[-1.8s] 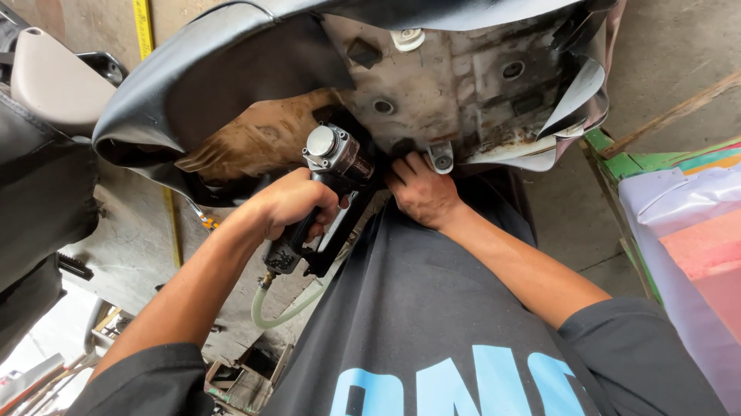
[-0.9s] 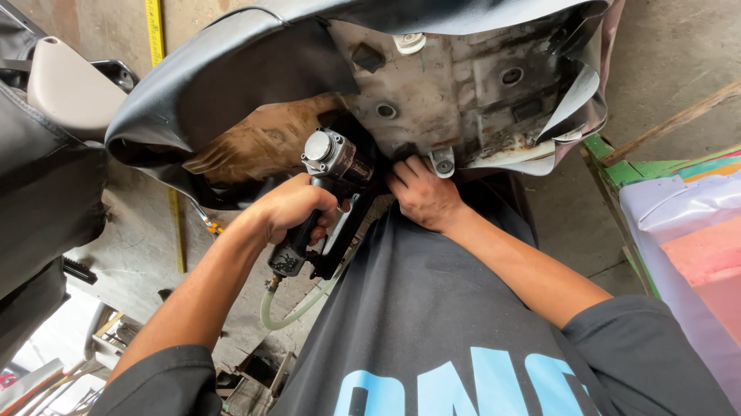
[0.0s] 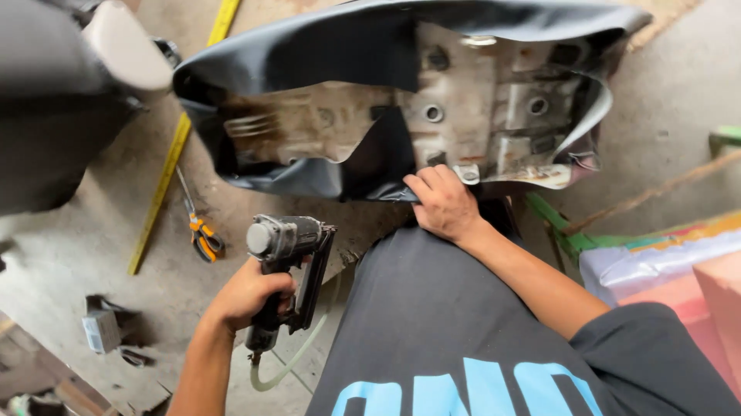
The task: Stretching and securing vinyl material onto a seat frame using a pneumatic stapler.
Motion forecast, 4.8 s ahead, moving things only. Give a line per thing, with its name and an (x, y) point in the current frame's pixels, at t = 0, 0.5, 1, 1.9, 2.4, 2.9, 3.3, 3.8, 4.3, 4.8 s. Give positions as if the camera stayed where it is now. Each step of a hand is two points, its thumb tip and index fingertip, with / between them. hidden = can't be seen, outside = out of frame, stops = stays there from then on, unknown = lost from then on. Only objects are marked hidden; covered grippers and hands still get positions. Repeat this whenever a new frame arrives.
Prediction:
pneumatic staple gun: (287, 272) (293, 274) (355, 204) (354, 176) (314, 214) (317, 278) (315, 275) (335, 286) (348, 312) (349, 390)
motorcycle seat with black vinyl cover: (399, 102) (416, 102) (398, 107) (400, 114) (398, 107) (398, 77) stops
left hand: (303, 289)/(289, 296) (306, 278)/(303, 287) (364, 225)/(355, 231) (363, 198)/(359, 194) (323, 236)/(318, 242) (328, 288)/(330, 291) (335, 297)/(324, 308) (358, 307)/(352, 310) (367, 331)/(359, 342) (372, 412)/(364, 368)
right hand: (417, 198)/(408, 178) (422, 196)/(407, 175) (426, 196)/(406, 174) (424, 188)/(406, 170) (405, 200)/(400, 182) (396, 169)/(402, 167) (419, 133)/(422, 146) (398, 161)/(408, 162) (429, 158)/(416, 143) (367, 312)/(379, 337)

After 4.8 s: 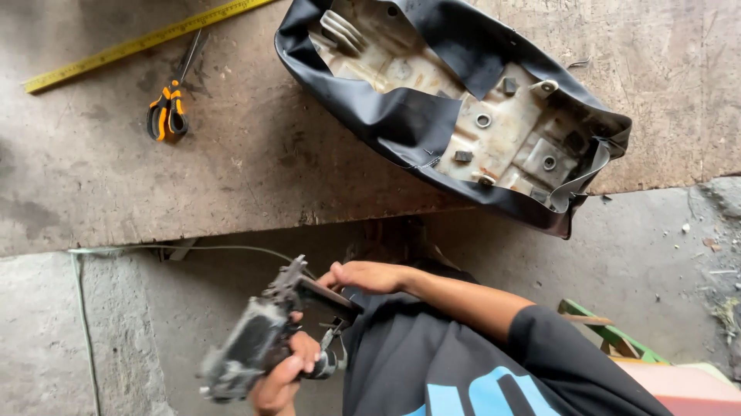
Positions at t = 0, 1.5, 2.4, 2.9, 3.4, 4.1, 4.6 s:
pneumatic staple gun: (272, 333) (312, 294) (359, 217) (396, 193) (406, 179) (400, 171) (273, 211)
motorcycle seat with black vinyl cover: (449, 110) (449, 110) (454, 110) (474, 93) (491, 80) (509, 74) (503, 45)
left hand: (293, 360)/(302, 317) (294, 302)/(323, 277) (361, 248)/(347, 243) (399, 219)/(391, 208) (414, 195)/(408, 184) (412, 187)/(412, 183) (283, 224)/(258, 213)
right hand: (334, 268)/(316, 302) (353, 253)/(321, 289) (563, 82)/(571, 50) (555, 86)/(549, 53) (549, 96)/(554, 45) (544, 90)/(547, 44) (557, 66)/(574, 39)

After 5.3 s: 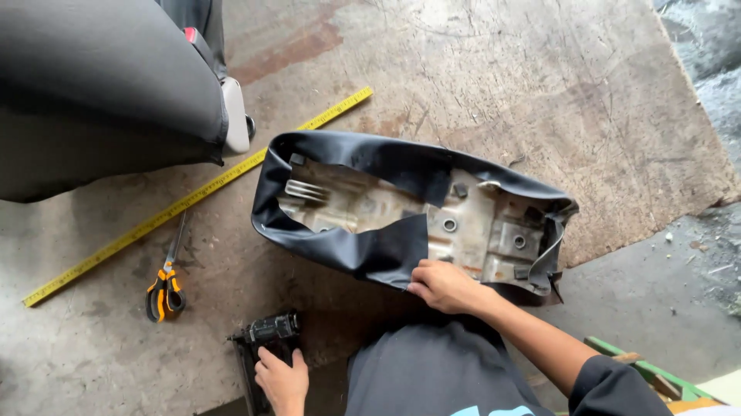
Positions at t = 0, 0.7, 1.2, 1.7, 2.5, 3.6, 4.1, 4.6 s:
motorcycle seat with black vinyl cover: (415, 217) (412, 227) (469, 206) (475, 214) (490, 264) (485, 256) (432, 262) (463, 260)
left hand: (297, 350)/(259, 351) (341, 266)/(348, 259) (318, 312)/(316, 296) (296, 274)/(275, 241) (338, 352)/(330, 334) (325, 318)/(330, 323) (328, 316)/(327, 311) (340, 355)/(344, 344)
right hand: (409, 286)/(417, 288) (476, 182)/(431, 151) (541, 208)/(502, 196) (543, 233)/(528, 194) (566, 285)/(536, 282) (395, 290)/(382, 268) (313, 308)/(316, 292) (390, 228)/(398, 221)

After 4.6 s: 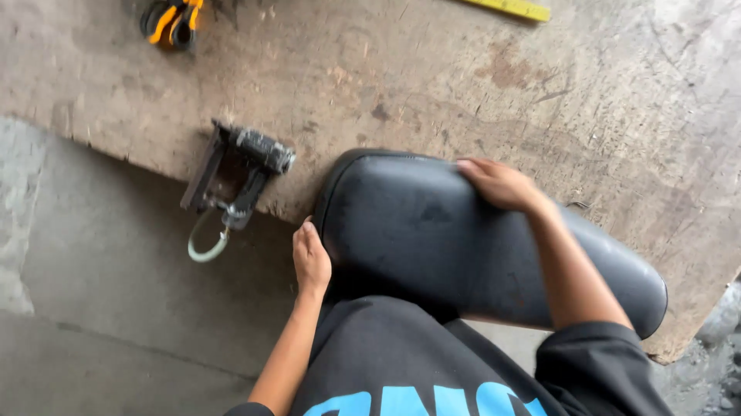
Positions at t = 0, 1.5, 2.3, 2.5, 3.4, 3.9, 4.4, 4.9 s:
motorcycle seat with black vinyl cover: (486, 245) (467, 267) (499, 265) (532, 269) (499, 233) (502, 208) (522, 194) (514, 189)
left hand: (305, 224)/(311, 218) (334, 279)/(356, 273) (351, 221)/(345, 195) (342, 232)/(331, 202) (485, 137)/(489, 101) (549, 134)/(541, 119) (574, 119)/(548, 104) (531, 141)/(554, 115)
right hand: (459, 163)/(460, 162) (536, 207)/(500, 244) (572, 351)/(620, 337) (567, 313)/(606, 320) (496, 147)/(491, 191) (518, 157)/(512, 187) (525, 152)/(521, 186) (517, 131)/(515, 171)

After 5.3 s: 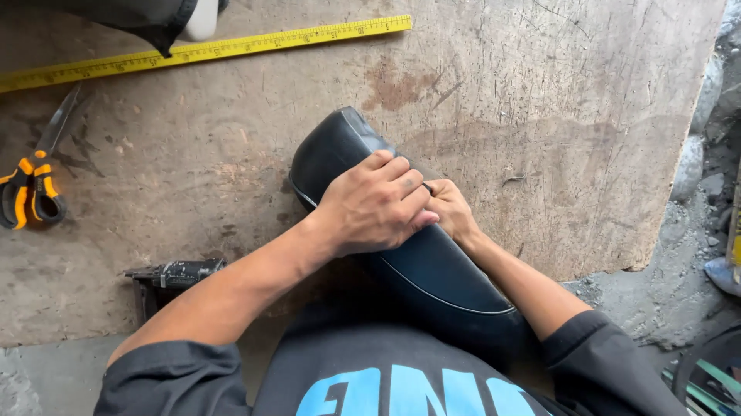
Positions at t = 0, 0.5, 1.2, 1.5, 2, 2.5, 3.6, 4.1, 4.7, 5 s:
pneumatic staple gun: (171, 287) (171, 287) (171, 287) (171, 287) (171, 287) (171, 287) (171, 287) (171, 287) (175, 290) (253, 368)
motorcycle seat with black vinyl cover: (411, 240) (400, 238) (414, 254) (425, 239) (418, 243) (419, 244) (398, 272) (400, 266) (442, 271) (436, 274)
left hand: (435, 215)/(418, 196) (462, 266)/(434, 222) (411, 186)/(380, 172) (265, 183)/(267, 156) (343, 245)/(269, 190) (358, 269)/(272, 212) (309, 290)/(340, 242) (309, 308)/(317, 289) (199, 322)/(161, 298) (260, 393)/(253, 409)
right hand: (408, 193)/(422, 216) (419, 186)/(420, 209) (411, 191)/(426, 217) (391, 177)/(407, 201) (429, 180)/(442, 200) (442, 194)/(450, 214) (386, 216)/(396, 236) (338, 255)/(360, 266) (332, 273)/(351, 279) (327, 274)/(342, 279)

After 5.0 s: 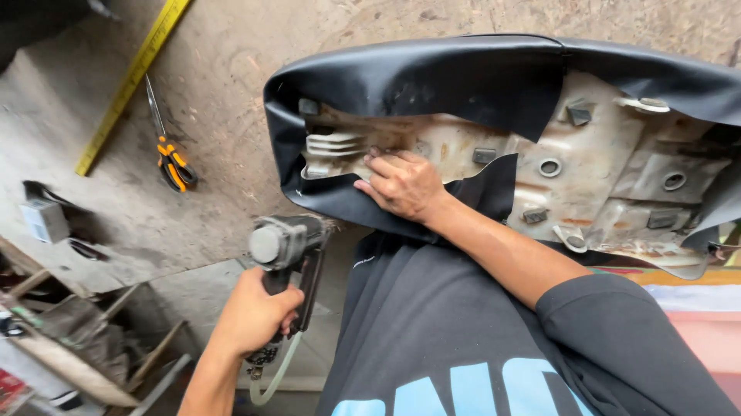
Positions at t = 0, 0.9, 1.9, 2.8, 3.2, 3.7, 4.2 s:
pneumatic staple gun: (286, 277) (333, 217) (329, 265) (316, 282) (315, 285) (348, 299) (384, 242)
motorcycle seat with black vinyl cover: (509, 150) (505, 152) (509, 151) (487, 152) (499, 145) (512, 140) (510, 150)
left hand: (296, 297)/(283, 310) (351, 243)/(347, 253) (343, 291)/(352, 275) (333, 300)/(330, 302) (328, 306)/(327, 306) (360, 319)/(346, 347) (397, 271)/(396, 285)
right hand: (355, 183)/(379, 183) (359, 170)/(364, 174) (352, 186)/(374, 182) (419, 228)/(444, 210) (428, 202)/(451, 193) (417, 198)/(438, 189) (418, 192)/(425, 193)

